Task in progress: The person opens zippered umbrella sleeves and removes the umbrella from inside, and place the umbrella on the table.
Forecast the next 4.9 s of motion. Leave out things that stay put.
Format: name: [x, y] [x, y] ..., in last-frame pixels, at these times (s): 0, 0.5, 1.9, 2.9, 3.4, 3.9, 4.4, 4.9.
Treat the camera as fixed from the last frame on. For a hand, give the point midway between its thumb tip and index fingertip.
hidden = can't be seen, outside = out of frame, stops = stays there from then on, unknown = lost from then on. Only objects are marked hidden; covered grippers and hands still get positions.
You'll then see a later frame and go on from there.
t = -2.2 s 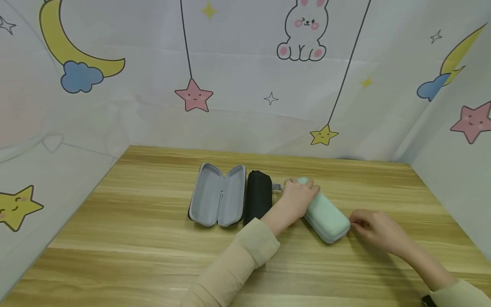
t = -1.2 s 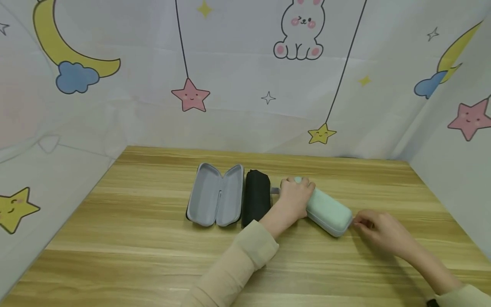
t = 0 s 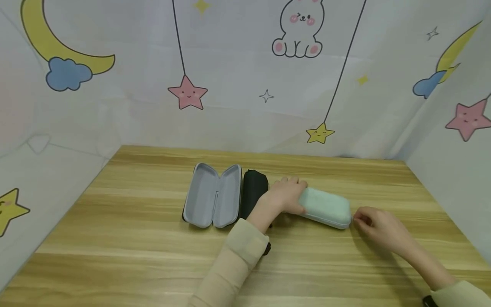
right hand: [348, 221] [348, 221] [346, 223] [342, 229] [337, 230] [329, 230] [321, 230] [314, 231]

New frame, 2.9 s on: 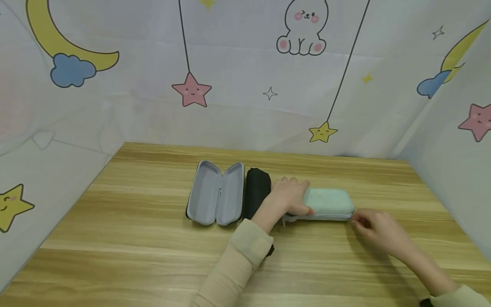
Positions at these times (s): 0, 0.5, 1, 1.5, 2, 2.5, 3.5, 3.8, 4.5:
right hand: [346, 222] [341, 223] [332, 223] [325, 223] [318, 224] [314, 223] [329, 200] [335, 195] [331, 194]

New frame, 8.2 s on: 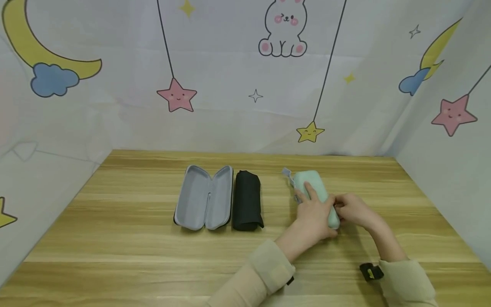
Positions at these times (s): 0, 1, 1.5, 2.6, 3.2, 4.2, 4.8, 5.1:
mint green zippered umbrella case: [315, 200] [312, 198] [311, 199] [305, 201] [300, 202] stops
left hand: [330, 212] [322, 203] [309, 207] [285, 209] [279, 212] [272, 216] [275, 217] [277, 218]
right hand: [326, 206] [324, 209] [323, 210] [322, 208] [315, 194] [303, 203] [304, 199] [306, 195]

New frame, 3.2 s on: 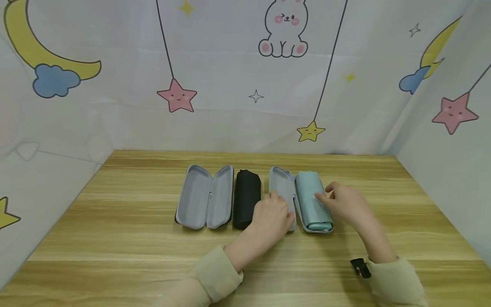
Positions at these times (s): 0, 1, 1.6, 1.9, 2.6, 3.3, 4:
light blue folded umbrella: [314, 200] [312, 201] [311, 201] [312, 197] [322, 185] [344, 183] [346, 193]
right hand: [315, 193] [304, 201] [305, 198] [307, 194] [315, 179] [337, 178] [340, 187]

